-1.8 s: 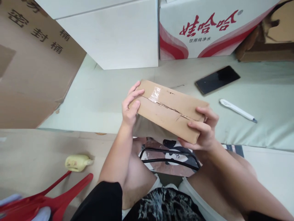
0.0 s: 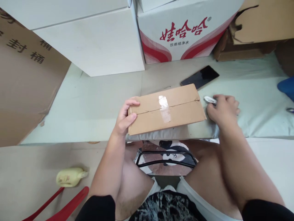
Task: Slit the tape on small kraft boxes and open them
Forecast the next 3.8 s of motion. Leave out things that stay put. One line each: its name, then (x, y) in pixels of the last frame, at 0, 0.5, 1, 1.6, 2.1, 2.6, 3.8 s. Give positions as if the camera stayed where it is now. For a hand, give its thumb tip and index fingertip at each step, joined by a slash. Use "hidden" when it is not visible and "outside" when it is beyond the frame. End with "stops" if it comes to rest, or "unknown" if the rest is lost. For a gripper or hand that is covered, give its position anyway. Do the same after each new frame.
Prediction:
small kraft cardboard box: (166, 110) (167, 111) (163, 114) (162, 114) (164, 113) (163, 110) (161, 117)
white utility knife: (213, 101) (211, 104) (207, 111) (205, 109) (219, 107) hidden hidden
left hand: (136, 116)/(137, 106) (137, 116)/(139, 106) (139, 121)/(142, 109) (139, 122)/(142, 109) (139, 122)/(141, 109) (133, 119)/(134, 105) (123, 124)/(142, 120)

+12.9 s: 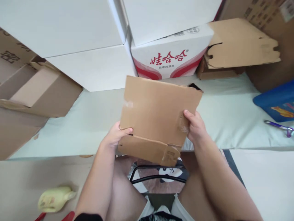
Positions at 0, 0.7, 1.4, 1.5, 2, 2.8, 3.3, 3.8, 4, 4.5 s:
small kraft cardboard box: (157, 118) (153, 38) outside outside outside (240, 24) (233, 38) stops
left hand: (131, 135)/(132, 123) (141, 141)/(147, 106) (251, 43)/(258, 43) (254, 44)/(260, 43) outside (237, 34)/(242, 32) (236, 61)/(224, 70) (153, 113)/(142, 119) (133, 116)/(126, 124) (71, 130)/(75, 139)
right hand: (183, 110)/(179, 108) (205, 100)/(195, 95) (255, 101)/(230, 97) (254, 100)/(230, 99) (251, 99)/(229, 99) (257, 99)/(233, 100) (256, 99)/(233, 100) (198, 108)/(187, 112) (156, 122)/(156, 124) (115, 130)/(120, 129)

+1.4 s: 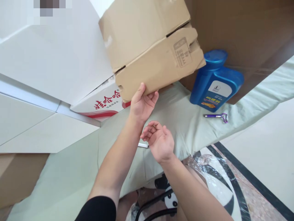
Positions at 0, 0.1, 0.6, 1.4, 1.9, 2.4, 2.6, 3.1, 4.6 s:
small kraft cardboard box: (151, 46) (148, 43) (147, 17) (148, 59) (152, 67) stops
small kraft cardboard box: outside outside outside outside outside outside outside outside (74, 167)
left hand: (142, 82)/(145, 82) (147, 80)/(148, 79) (141, 53)/(147, 45) (143, 70)/(146, 68) (147, 92)/(140, 103) (107, 160)/(102, 169) (88, 173)/(86, 182) outside (108, 184)/(97, 199)
right hand: (162, 125)/(149, 126) (162, 124)/(150, 127) (159, 125)/(148, 128) (161, 124)/(150, 129) (161, 124)/(150, 129) (131, 144)/(130, 148) (107, 171)/(113, 170) (79, 193)/(88, 187) (69, 188)/(81, 183)

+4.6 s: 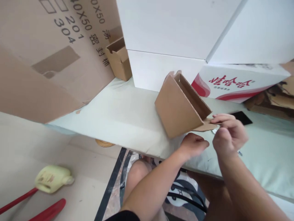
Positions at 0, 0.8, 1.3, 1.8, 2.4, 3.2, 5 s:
small kraft cardboard box: (181, 107) (213, 130) (216, 130) (222, 134) (213, 131) (204, 128) (209, 124)
left hand: (209, 145)/(198, 148) outside (200, 97)/(192, 98) (202, 114)/(213, 108) (210, 110)/(209, 111) (210, 113)/(193, 95) (196, 105)/(193, 110)
right hand: (221, 126)/(222, 129) (262, 141)/(265, 147) (275, 146)/(273, 149) (268, 140)/(269, 138) (238, 139)/(241, 126) (275, 141)/(289, 124) (278, 143)/(255, 118)

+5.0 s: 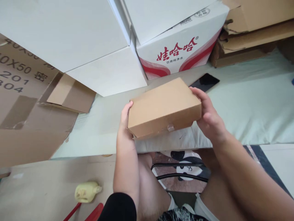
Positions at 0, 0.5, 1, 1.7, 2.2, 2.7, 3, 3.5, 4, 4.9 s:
small kraft cardboard box: (164, 109) (171, 121) (170, 124) (175, 120) stops
white utility knife: hidden hidden hidden hidden hidden (238, 105) (214, 112) (211, 114) (219, 113) (213, 118)
left hand: (135, 101)/(142, 104) (138, 102)/(145, 111) (149, 110)/(148, 117) (165, 130)/(168, 117) (165, 132)/(168, 119) (166, 133)/(168, 118) (165, 132)/(167, 118) (165, 133)/(167, 119) (164, 132)/(167, 119) (157, 120)/(164, 118)
right hand: (202, 111)/(190, 89) (202, 117)/(201, 87) (194, 107)/(193, 102) (204, 99)/(195, 97) (192, 113)/(191, 110) (213, 107)/(235, 104) (189, 114)/(196, 114) (186, 116)/(193, 116) (195, 114)/(199, 113) (204, 109)/(200, 114)

